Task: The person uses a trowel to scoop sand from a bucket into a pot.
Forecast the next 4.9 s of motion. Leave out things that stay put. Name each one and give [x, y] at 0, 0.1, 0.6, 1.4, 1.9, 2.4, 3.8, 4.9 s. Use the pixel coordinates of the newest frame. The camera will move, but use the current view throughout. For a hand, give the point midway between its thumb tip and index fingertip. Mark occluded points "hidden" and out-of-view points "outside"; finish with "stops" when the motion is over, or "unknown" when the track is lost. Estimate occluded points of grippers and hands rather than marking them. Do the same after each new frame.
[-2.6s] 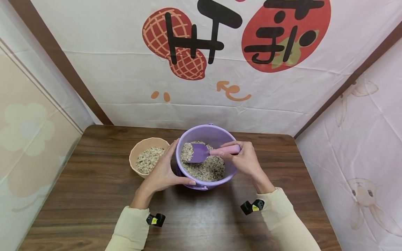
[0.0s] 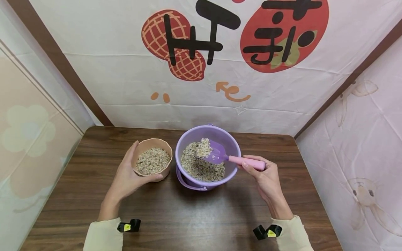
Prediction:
purple trowel with pink handle: [228, 158] [228, 158] [225, 157] [183, 150] [168, 152] [167, 155] [185, 148] [229, 153]
left hand: [142, 157] [138, 158] [134, 161] stops
right hand: [235, 160] [235, 160] [232, 159] [187, 149] [169, 150] [165, 152] [189, 149] [234, 154]

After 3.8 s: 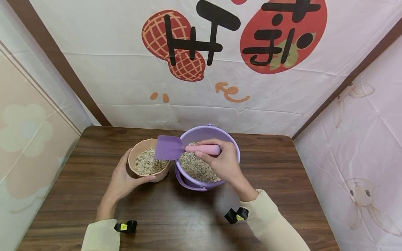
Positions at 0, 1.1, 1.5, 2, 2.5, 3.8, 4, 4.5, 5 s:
purple trowel with pink handle: [185, 149] [228, 154] [229, 156] [229, 156] [229, 156] [213, 157] [213, 156] [214, 156] [216, 157]
right hand: [188, 149] [233, 155] [234, 157] [234, 157] [234, 157] [213, 153] [213, 153] [216, 154] [218, 155]

